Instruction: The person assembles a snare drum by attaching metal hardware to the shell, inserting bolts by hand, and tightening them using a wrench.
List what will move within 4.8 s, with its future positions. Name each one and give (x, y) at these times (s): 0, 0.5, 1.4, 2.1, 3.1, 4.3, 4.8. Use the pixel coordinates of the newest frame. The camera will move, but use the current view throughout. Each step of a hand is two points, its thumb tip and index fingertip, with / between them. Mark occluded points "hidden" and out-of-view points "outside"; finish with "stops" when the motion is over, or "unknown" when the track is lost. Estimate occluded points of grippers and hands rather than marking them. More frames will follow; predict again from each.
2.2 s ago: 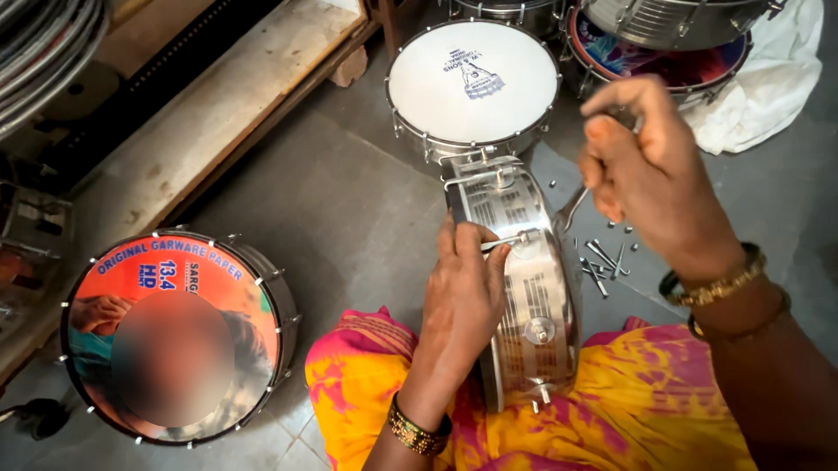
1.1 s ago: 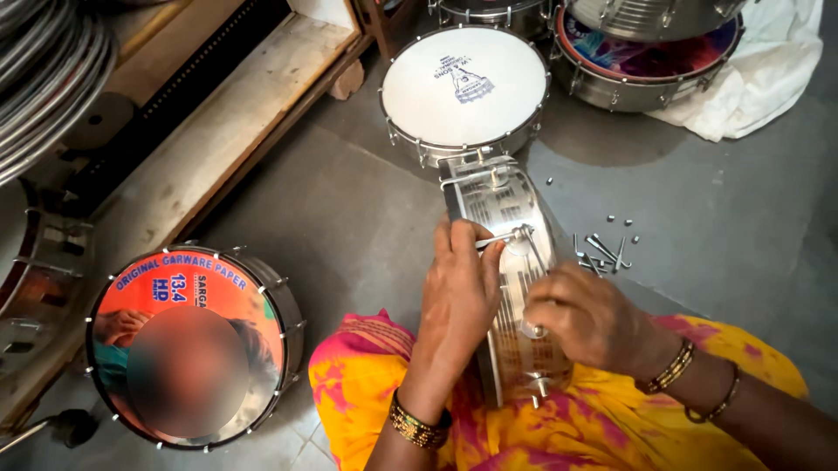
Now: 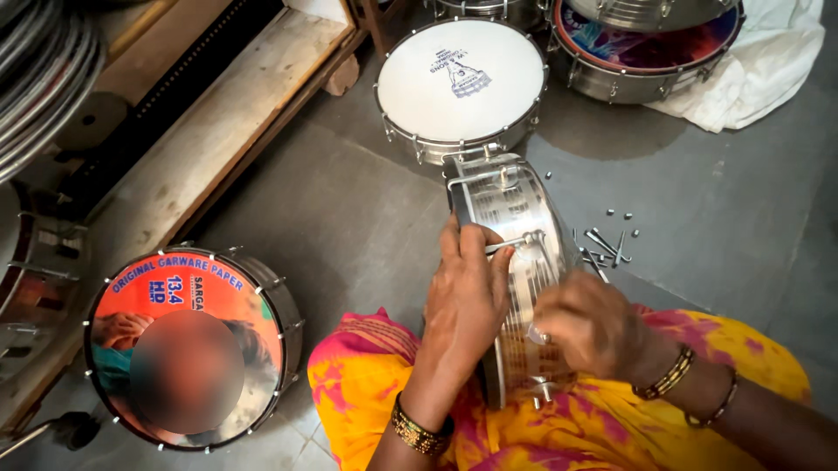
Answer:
metal wrench: (550, 281) (545, 196) (579, 211) (567, 271) (567, 224) (557, 232) (554, 238)
left hand: (508, 250)/(485, 238) (512, 252)/(491, 240) (513, 253)/(493, 240) (513, 251)/(494, 240) (510, 280)/(460, 244) (506, 275)/(465, 249) (512, 280)/(465, 250)
right hand: (552, 307)/(550, 308) (530, 138)/(523, 132) (609, 170)/(604, 145) (562, 283)/(550, 266) (546, 235)/(535, 233) (543, 250)/(536, 216) (559, 251)/(545, 225)

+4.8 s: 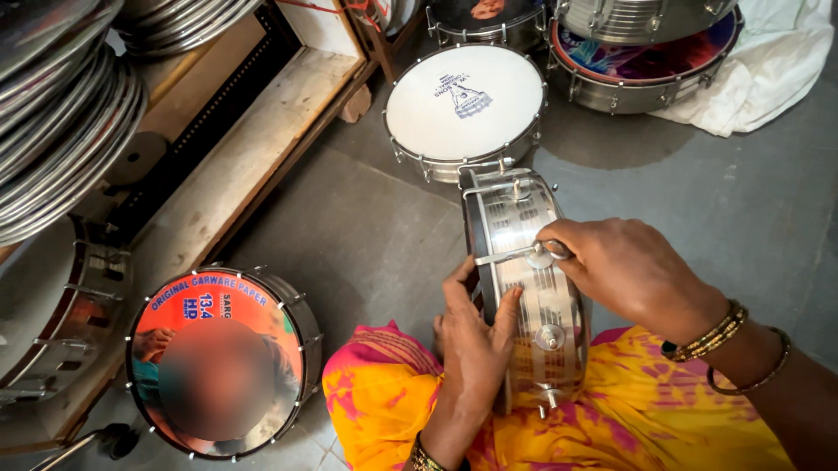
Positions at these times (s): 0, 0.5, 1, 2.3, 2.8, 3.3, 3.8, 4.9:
metal wrench: (555, 250) (556, 252) (560, 251) (585, 253) (583, 256) (582, 258) (586, 265) (603, 263)
left hand: (514, 291)/(469, 262) (515, 291)/(471, 262) (514, 293)/(470, 264) (518, 289)/(476, 258) (512, 290)/(466, 244) (514, 291)/(469, 251) stops
right hand: (560, 263)/(546, 237) (556, 263)/(547, 232) (554, 263)/(557, 230) (563, 255)/(557, 231) (572, 281)/(556, 241) (563, 262)/(563, 243) (561, 268)/(559, 234) (570, 263)/(567, 237)

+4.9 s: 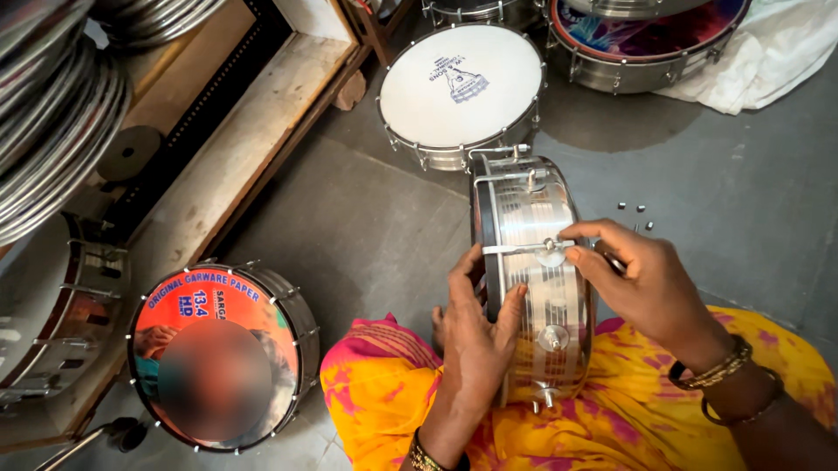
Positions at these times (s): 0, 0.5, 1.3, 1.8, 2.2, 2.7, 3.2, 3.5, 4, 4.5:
metal wrench: (608, 259) (608, 257) (616, 265) (662, 249) (619, 253) (625, 246) hidden hidden hidden hidden
metal hook bolt with nut: (517, 249) (519, 253) (548, 260) (580, 234) (564, 226) (592, 222) hidden hidden hidden hidden
metal hook bolt with nut: (504, 177) (504, 177) (504, 177) (504, 177) (504, 177) (504, 177) (504, 177) (504, 177) (504, 177) (520, 196)
left hand: (518, 292)/(475, 253) (522, 292)/(477, 248) (524, 298)/(507, 254) (518, 298)/(518, 261) (505, 294)/(503, 260) (524, 308)/(526, 269) (525, 308)/(531, 271) (525, 299)/(521, 259) (516, 298)/(512, 259) (530, 341)/(485, 287)
right hand: (574, 260)/(570, 234) (574, 262)/(563, 243) (594, 252)/(585, 235) (618, 216)/(610, 206) (598, 211)/(587, 200) (624, 186)/(614, 170) (574, 191)/(554, 173) (618, 199)/(616, 200) (597, 198)/(594, 195) (542, 196)/(539, 184)

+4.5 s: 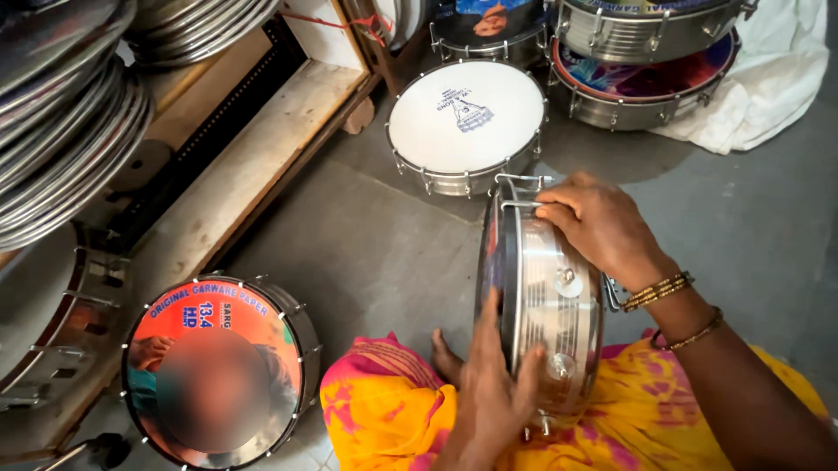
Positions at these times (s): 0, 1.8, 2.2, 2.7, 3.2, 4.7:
chrome snare drum: (540, 298) hidden hidden hidden (449, 280) (503, 304)
metal hook bolt with nut: (524, 204) hidden hidden hidden hidden (461, 325)

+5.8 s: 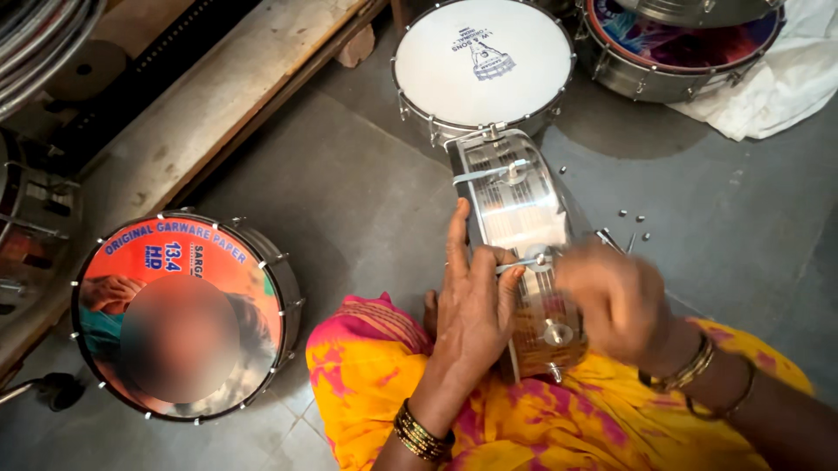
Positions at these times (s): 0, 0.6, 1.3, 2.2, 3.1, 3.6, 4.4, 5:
metal wrench: (560, 210) (568, 217) (567, 299) (557, 208) (585, 222) (554, 223) (558, 207) (578, 312)
right hand: (570, 274)/(571, 265) (584, 164)/(564, 141) (569, 358)/(567, 348) (538, 155)/(518, 157) (610, 175)/(597, 155) (564, 223)/(558, 186) (542, 160)/(529, 144) (575, 347)/(577, 345)

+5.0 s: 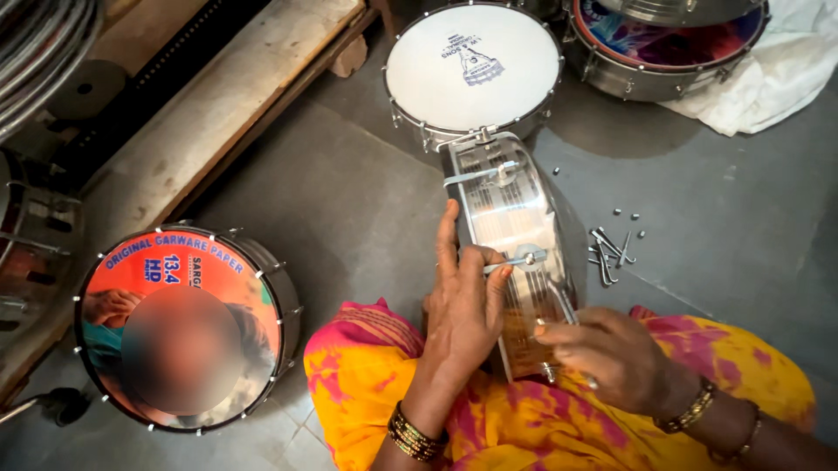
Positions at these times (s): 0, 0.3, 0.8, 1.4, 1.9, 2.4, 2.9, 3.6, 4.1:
chrome snare drum: (513, 255) (518, 258) (516, 249) (528, 247) (522, 248) (515, 253) (517, 258) (511, 263) (511, 263)
metal wrench: (567, 311) (564, 229) (551, 251) (707, 279) (581, 244) (574, 255) (562, 253) (569, 267) (567, 271)
left hand: (502, 265)/(492, 260) (501, 264)/(491, 258) (503, 264)/(493, 258) (500, 287)/(473, 251) (476, 276)/(475, 263) (476, 275)/(472, 263) (477, 274)/(474, 263) (481, 278)/(476, 267) (482, 279)/(477, 266)
right hand: (565, 347)/(566, 344) (591, 179)/(586, 143) (559, 246)/(557, 210) (693, 281)/(674, 272) (559, 249)/(548, 235) (556, 265)/(552, 241) (566, 272)/(549, 237) (565, 277)/(558, 243) (576, 292)/(550, 236)

